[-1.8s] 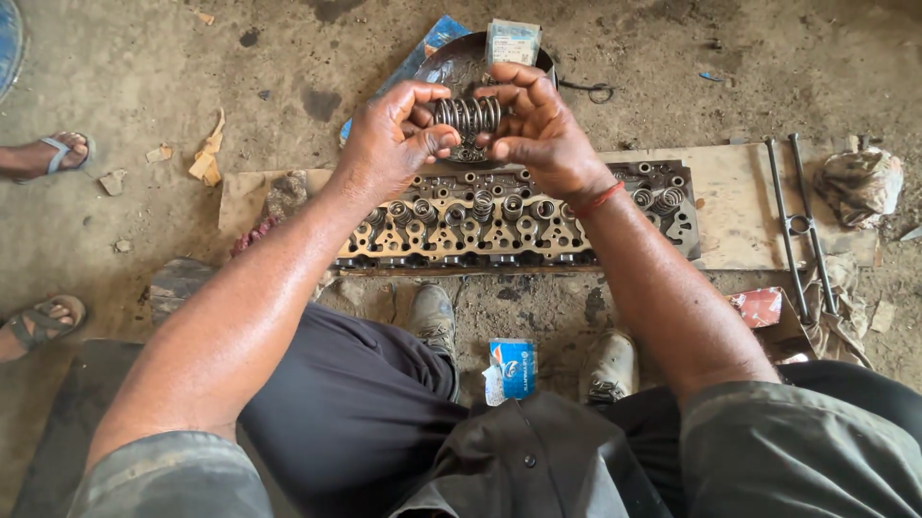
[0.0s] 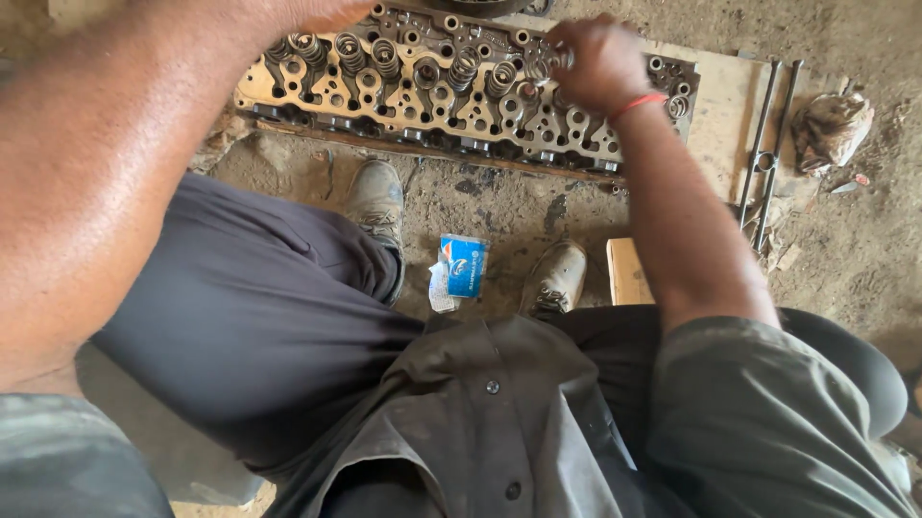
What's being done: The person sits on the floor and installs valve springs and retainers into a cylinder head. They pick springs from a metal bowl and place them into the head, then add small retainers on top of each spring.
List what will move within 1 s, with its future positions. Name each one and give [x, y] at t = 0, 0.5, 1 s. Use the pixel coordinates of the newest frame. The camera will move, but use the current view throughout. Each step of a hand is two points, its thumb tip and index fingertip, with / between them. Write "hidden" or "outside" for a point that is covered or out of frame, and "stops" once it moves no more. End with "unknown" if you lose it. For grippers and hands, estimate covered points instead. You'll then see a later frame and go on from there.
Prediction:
right hand: [555, 67]/[553, 44] outside outside

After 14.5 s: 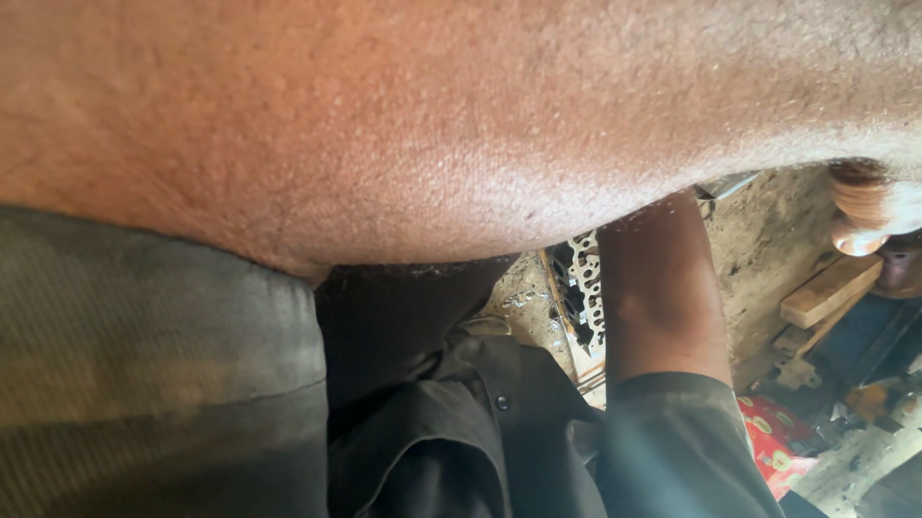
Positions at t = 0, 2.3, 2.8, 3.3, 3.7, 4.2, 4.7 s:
right hand: [595, 70]/[603, 64] [614, 78]/[623, 71] [678, 152]/[686, 145] [644, 265]/[648, 260] [610, 211]/[625, 195] [636, 196]/[644, 183] [633, 139]/[659, 130]

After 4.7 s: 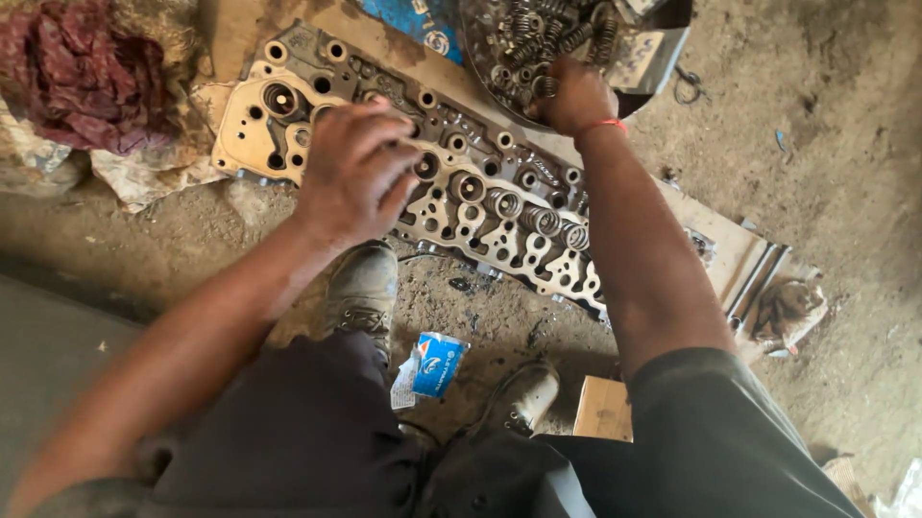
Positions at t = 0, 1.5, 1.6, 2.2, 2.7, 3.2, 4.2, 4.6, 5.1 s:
small inner valve spring: hidden hidden hidden hidden hidden [457, 87] [453, 149] [426, 161] [427, 161]
left hand: [407, 171]/[405, 157] [313, 124]/[280, 74] [319, 132]/[289, 78] [327, 149]/[268, 76] [317, 144]/[261, 84] [331, 129]/[265, 74] [332, 131]/[272, 77] [327, 136]/[270, 89] [332, 136]/[273, 88]
right hand: [540, 102]/[559, 70] [371, 97]/[338, 69] [352, 116]/[320, 95] [516, 35]/[511, 21] outside [475, 66]/[470, 49] [458, 161]/[450, 138] [428, 183]/[422, 145] [529, 56]/[524, 14]

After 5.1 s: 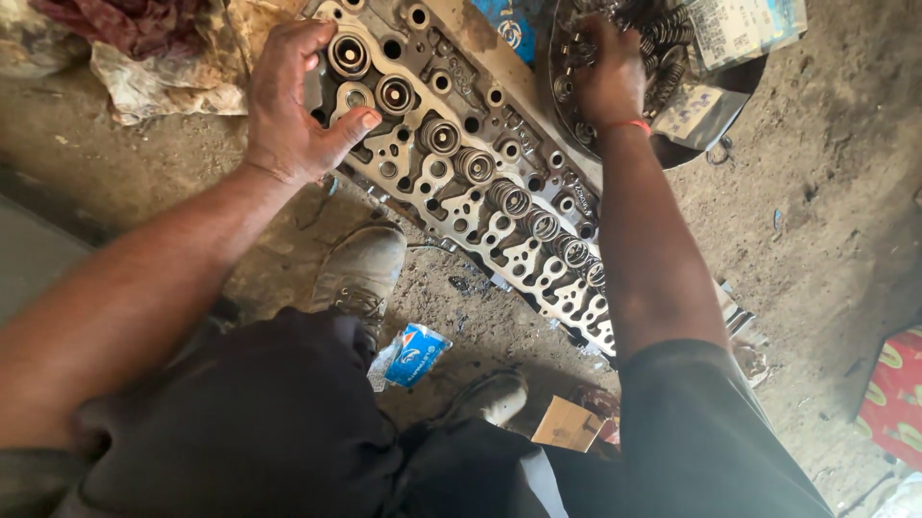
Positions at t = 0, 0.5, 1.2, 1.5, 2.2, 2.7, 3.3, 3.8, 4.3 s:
small inner valve spring: hidden [602, 116] [540, 186] [522, 201] [527, 203] [522, 209] [515, 203] stops
right hand: [582, 73]/[591, 29] [616, 133]/[630, 88] [523, 202]/[526, 178] [517, 222]/[524, 193] [536, 215]/[548, 210] [515, 227]/[519, 198] [570, 206]/[572, 168] [510, 218]/[511, 191] [626, 26]/outside

